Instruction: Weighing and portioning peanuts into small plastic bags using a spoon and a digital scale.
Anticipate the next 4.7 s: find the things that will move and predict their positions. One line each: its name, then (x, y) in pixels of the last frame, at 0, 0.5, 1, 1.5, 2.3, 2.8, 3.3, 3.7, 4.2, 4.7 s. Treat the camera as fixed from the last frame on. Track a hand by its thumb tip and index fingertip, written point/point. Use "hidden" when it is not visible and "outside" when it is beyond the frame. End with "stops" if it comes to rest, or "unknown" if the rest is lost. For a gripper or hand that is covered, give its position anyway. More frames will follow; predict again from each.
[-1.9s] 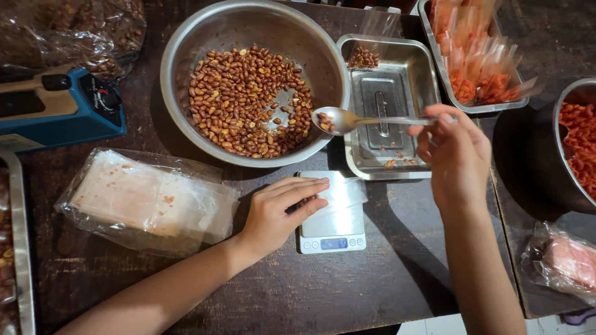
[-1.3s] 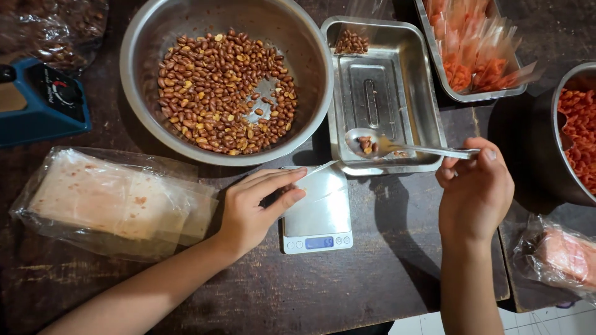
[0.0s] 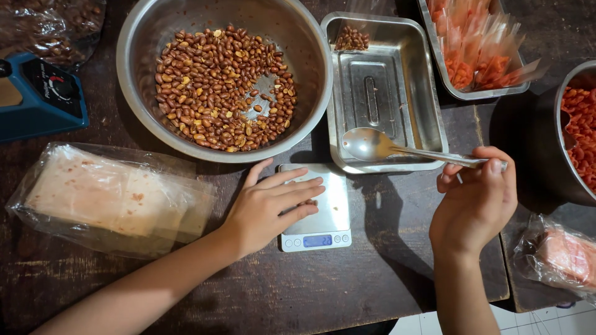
metal spoon: (413, 152) (407, 151) (324, 107) (247, 105) (300, 121) (377, 129) (417, 146) (419, 173) (408, 177) (406, 179)
small clear plastic bag for peanuts: (319, 194) (315, 197) (305, 201) (300, 204) (305, 203) (311, 202) (318, 200) (321, 200) stops
left hand: (314, 209)/(323, 190) (291, 182)/(303, 175) (284, 184)/(295, 185) (286, 190)/(294, 194) (289, 192)/(298, 193) (290, 193)/(301, 191) (293, 190)/(302, 187) (301, 196)/(309, 188) stops
right hand: (494, 163)/(479, 157) (485, 162)/(469, 155) (388, 121)/(375, 103) (291, 99)/(275, 90) (367, 112)/(355, 103) (445, 136)/(433, 131) (495, 141)/(473, 137) (495, 141)/(462, 144) (472, 142)/(439, 151) (473, 157)/(438, 157)

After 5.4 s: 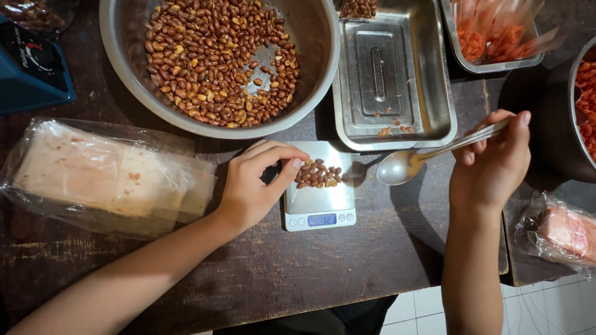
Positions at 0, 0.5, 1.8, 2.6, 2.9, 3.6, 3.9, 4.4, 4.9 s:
metal spoon: (438, 151) (405, 91) (306, 76) (303, 79) (361, 65) (431, 135) (425, 141) (392, 154) (449, 151)
small clear plastic bag for peanuts: (328, 175) (325, 175) (326, 176) (327, 179) (326, 174) (325, 173) (324, 171) (318, 174) (310, 158)
left hand: (296, 159)/(306, 158) (294, 159)/(304, 158) (295, 160)/(305, 159) (316, 182)/(321, 166) (315, 182)/(320, 175) (307, 175)/(316, 159) (290, 156)/(303, 152) (324, 202)/(319, 156) (302, 175)/(299, 149)
right hand: (525, 118)/(493, 120) (503, 81)/(478, 82) (361, 69)/(341, 60) (367, 65)/(344, 60) (453, 39)/(419, 44) (518, 89)/(482, 99) (507, 96)/(472, 112) (470, 119)/(435, 125) (581, 187)/(545, 162)

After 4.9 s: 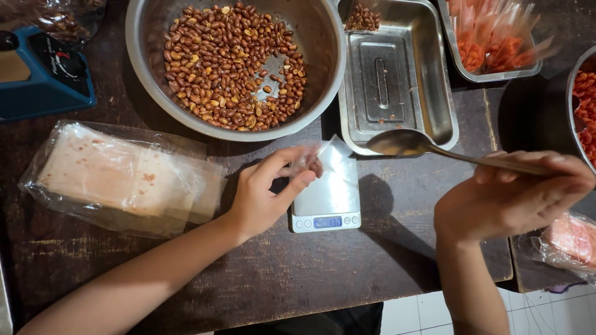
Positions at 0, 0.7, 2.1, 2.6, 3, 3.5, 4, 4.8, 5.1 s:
metal spoon: (452, 154) (444, 143) (267, 64) (268, 85) (291, 83) (326, 68) (417, 125) (423, 147) (432, 147)
small clear plastic bag for peanuts: (319, 160) (335, 175) (318, 168) (318, 167) (320, 168) (320, 170) (327, 169) stops
left hand: (310, 176)/(308, 152) (318, 191)/(335, 159) (287, 160)/(307, 172) (288, 160)/(307, 171) (285, 160)/(307, 172) (286, 160)/(307, 171) stops
right hand: (578, 187)/(544, 164) (557, 152)/(522, 141) (316, 66)/(300, 53) (322, 79)/(305, 72) (357, 76)/(341, 70) (417, 66)/(397, 54) (500, 111)/(479, 109) (501, 117)/(471, 118) (515, 116)/(486, 115)

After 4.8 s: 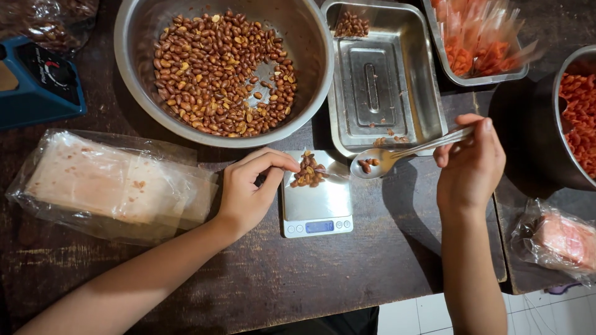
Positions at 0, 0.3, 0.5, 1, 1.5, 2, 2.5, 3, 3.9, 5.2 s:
metal spoon: (412, 151) (421, 151) (419, 164) (402, 166) (400, 166) (426, 162) (429, 157) (325, 83) (281, 108) (274, 91)
small clear plastic bag for peanuts: (318, 172) (319, 173) (320, 174) (318, 174) (322, 172) (322, 173) (322, 174) (316, 175) (315, 177) (344, 162)
left hand: (276, 165)/(295, 171) (275, 166)/(296, 172) (276, 166)/(296, 172) (276, 165)/(295, 171) (276, 165)/(295, 169) (276, 165)/(295, 169) (275, 166)/(294, 170) (277, 164)/(295, 171) (279, 167)/(298, 172) (291, 176)/(304, 178)
right hand: (486, 121)/(458, 122) (499, 119)/(472, 118) (488, 120)/(463, 125) (474, 127)/(444, 132) (478, 142)/(452, 141) (514, 138)/(480, 140) (512, 126)/(484, 126) (385, 117)/(371, 92) (323, 136)/(313, 114) (368, 173)/(366, 169)

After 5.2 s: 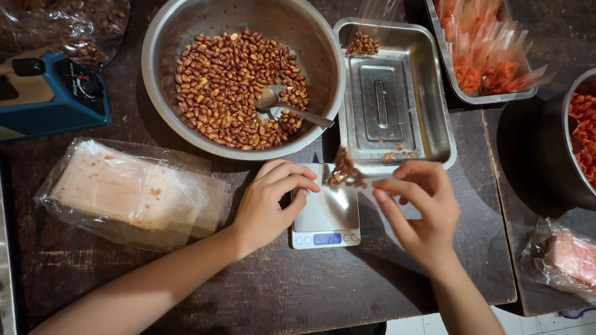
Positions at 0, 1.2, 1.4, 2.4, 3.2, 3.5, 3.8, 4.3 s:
small clear plastic bag for peanuts: (354, 177) (332, 196) (334, 191) (326, 205) (323, 207) (320, 205) (321, 207) (323, 198)
left hand: (302, 189)/(315, 191) (318, 195)/(319, 195) (318, 195)/(318, 190) (327, 209)/(320, 200) (325, 212)/(318, 199) (331, 232)/(324, 204) (332, 217)/(318, 213) (326, 222)/(326, 175)
right hand: (378, 189)/(376, 185) (340, 202)/(338, 189) (352, 188)/(351, 173) (329, 217)/(333, 206) (339, 208)/(342, 203) (339, 206)/(340, 201) (333, 212)/(334, 210) (336, 202)/(338, 179)

